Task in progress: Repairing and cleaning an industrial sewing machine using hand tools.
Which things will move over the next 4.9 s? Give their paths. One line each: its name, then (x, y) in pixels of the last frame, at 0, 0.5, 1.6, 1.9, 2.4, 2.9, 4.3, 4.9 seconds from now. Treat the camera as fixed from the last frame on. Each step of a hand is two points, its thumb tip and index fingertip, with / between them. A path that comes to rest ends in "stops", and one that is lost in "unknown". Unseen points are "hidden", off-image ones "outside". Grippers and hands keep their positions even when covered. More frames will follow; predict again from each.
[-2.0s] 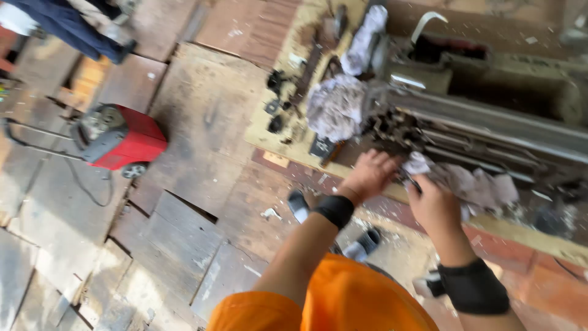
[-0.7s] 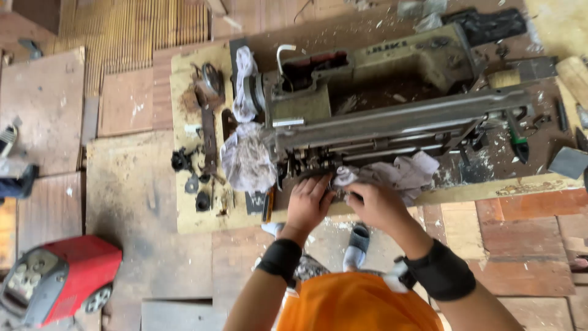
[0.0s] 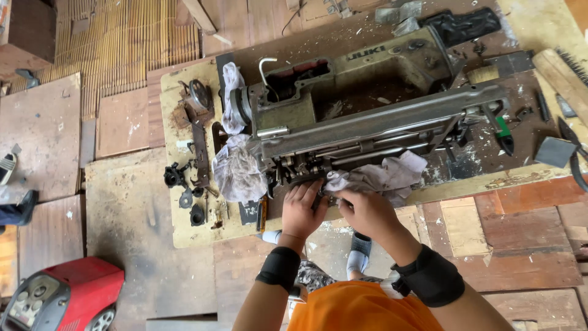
black-handled screwdriver: (345, 202) hidden (357, 190) (355, 200) (350, 200) (344, 196) (331, 198) (336, 202)
small round metal hook part: (329, 198) (327, 198) (314, 191) (322, 192) (316, 189) stops
left hand: (325, 198)/(320, 180) (323, 197)/(320, 179) (318, 196)/(309, 189) (326, 196)/(309, 180) (316, 197)/(311, 187) (323, 195)/(308, 176) (321, 197)/(310, 183) (319, 197)/(310, 181)
right hand: (339, 205)/(336, 194) (340, 203)/(335, 193) (355, 193)/(355, 181) (352, 203)/(351, 191) (349, 204)/(347, 194) (343, 203)/(342, 191) (332, 201)/(330, 191) (329, 202)/(335, 191)

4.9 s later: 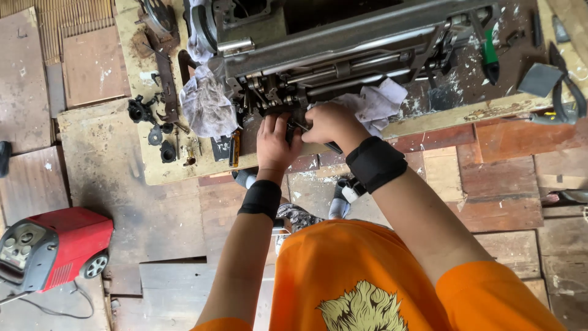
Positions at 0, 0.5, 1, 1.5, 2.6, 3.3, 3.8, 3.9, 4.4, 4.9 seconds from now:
black-handled screwdriver: (314, 136) (317, 136) (318, 134) (306, 143) (307, 141) (300, 136) (300, 136) (298, 135) (301, 137) (306, 141)
left hand: (297, 129)/(287, 112) (295, 132)/(283, 114) (292, 137)/(283, 120) (293, 143)/(285, 120) (293, 140)/(285, 118) (296, 141)/(289, 119) (294, 139)/(288, 120) (294, 138)/(287, 118) (295, 138)/(288, 119) (291, 139)/(284, 125)
right hand: (307, 136)/(314, 126) (306, 136)/(312, 133) (312, 139)/(314, 131) (301, 146)/(303, 132) stops

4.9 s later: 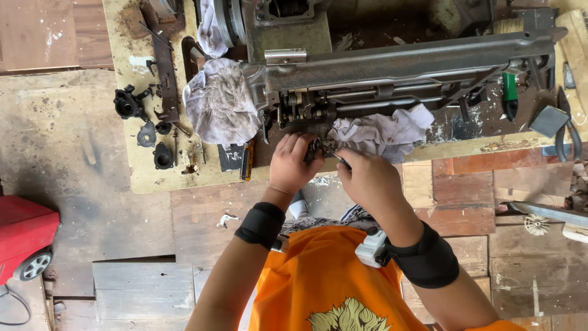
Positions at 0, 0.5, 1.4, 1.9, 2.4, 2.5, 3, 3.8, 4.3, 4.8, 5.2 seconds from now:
black-handled screwdriver: (341, 160) (336, 156) (327, 155) (356, 129) (391, 107) (390, 107) (431, 139) (370, 141) (357, 144) (358, 153) (358, 148)
right hand: (338, 165)/(339, 153) (335, 162)/(335, 151) (334, 162)/(333, 152) (352, 138)/(346, 125) (392, 117)/(391, 102) (391, 119)/(392, 102) (431, 137)/(438, 123) (369, 142)/(371, 129) (353, 151)/(354, 132) (344, 162)/(351, 139) (346, 144)/(350, 137)

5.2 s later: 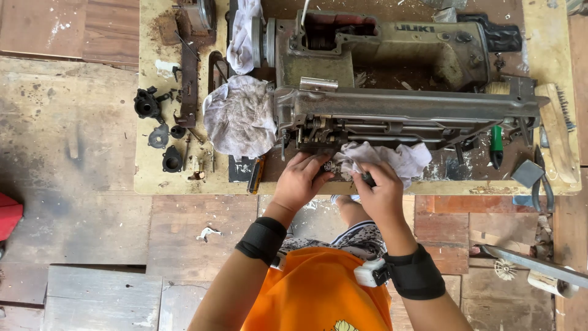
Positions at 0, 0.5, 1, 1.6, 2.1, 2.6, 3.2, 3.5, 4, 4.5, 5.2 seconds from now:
black-handled screwdriver: (366, 176) (347, 175) (343, 160) (354, 158) (364, 163) (342, 175) (367, 163) (383, 164) (370, 173) (357, 180) (365, 175)
left hand: (333, 175)/(327, 157) (330, 173)/(326, 156) (332, 171)/(326, 156) (331, 170)/(328, 154) (325, 172)/(321, 155) (331, 174)/(328, 159) (330, 172)/(327, 168) (332, 177)/(328, 162) (336, 179)/(332, 160) (333, 186)/(334, 163) (323, 168)/(317, 170)
right hand: (355, 171)/(359, 165) (335, 175)/(337, 164) (334, 162)/(342, 160) (342, 162)/(342, 159) (352, 162)/(356, 158) (333, 175)/(338, 167) (358, 161)/(364, 157) (372, 160)/(377, 157) (361, 168)/(363, 163) (345, 181)/(348, 169) (350, 172)/(358, 162)

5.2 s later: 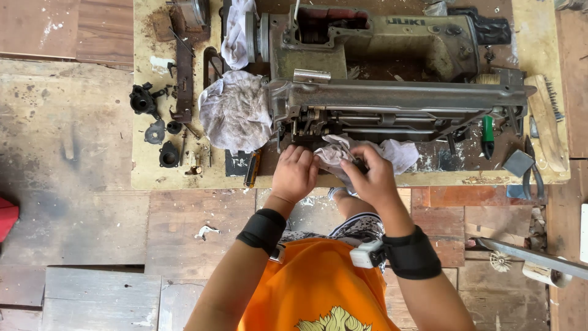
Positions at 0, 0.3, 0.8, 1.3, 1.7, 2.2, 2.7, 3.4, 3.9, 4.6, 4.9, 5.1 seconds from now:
black-handled screwdriver: (358, 165) (352, 175) hidden hidden hidden hidden (356, 172) (392, 161) (344, 162) (430, 164) (460, 150) (462, 147)
crumpled white rag: (367, 154) (367, 155) (368, 152) (369, 153) (367, 153) (369, 153) (368, 154) (383, 149) (367, 150) (344, 143) stops
small round metal hook part: hidden hidden hidden hidden hidden hidden hidden (317, 165) (309, 164) (428, 143) (465, 129) (462, 130)
left hand: (317, 159)/(312, 162) (317, 154)/(310, 160) (326, 171)/(316, 157) (327, 168)/(320, 155) (326, 167)/(321, 152) (324, 168)/(325, 153) (322, 169)/(321, 156) (319, 165)/(317, 151) (319, 168)/(310, 161) (431, 144)/(428, 130) (474, 133)/(469, 121) (469, 134)/(458, 124)
right hand: (344, 162)/(351, 152) (348, 177)/(354, 170) (341, 172)/(348, 170) (338, 167)/(342, 166) (338, 162)/(341, 158) (336, 161)/(340, 159) (340, 175)/(350, 175) (384, 152)/(384, 139) (336, 161)/(342, 134) (429, 153)/(426, 134) (459, 141)/(453, 130) (461, 138)/(452, 129)

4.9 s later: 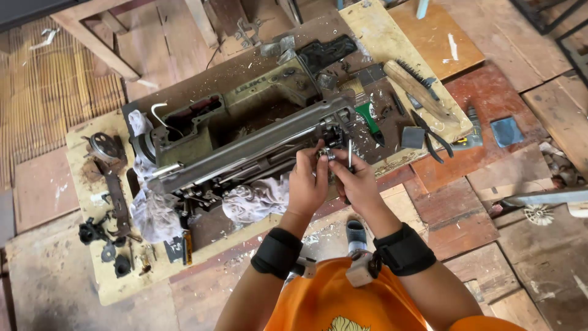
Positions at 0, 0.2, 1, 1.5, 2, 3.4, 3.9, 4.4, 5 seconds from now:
black-handled screwdriver: (350, 165) (357, 160) (322, 179) (321, 180) hidden (331, 176) stops
small round metal hook part: (327, 154) (336, 152) (283, 165) (307, 160) (334, 153) (336, 142) (337, 140) (335, 140) (333, 141)
left hand: (323, 158)/(316, 150) (334, 155)/(323, 151) (282, 170)/(272, 155) (304, 164)/(301, 151) (326, 155)/(320, 151) (296, 104)/(285, 116) (297, 104)/(285, 120) stops
right hand: (334, 163)/(330, 154) (342, 157)/(336, 151) (330, 187)/(324, 172) (321, 184)/(318, 173) (337, 163)/(338, 145) (330, 145)/(331, 141) stops

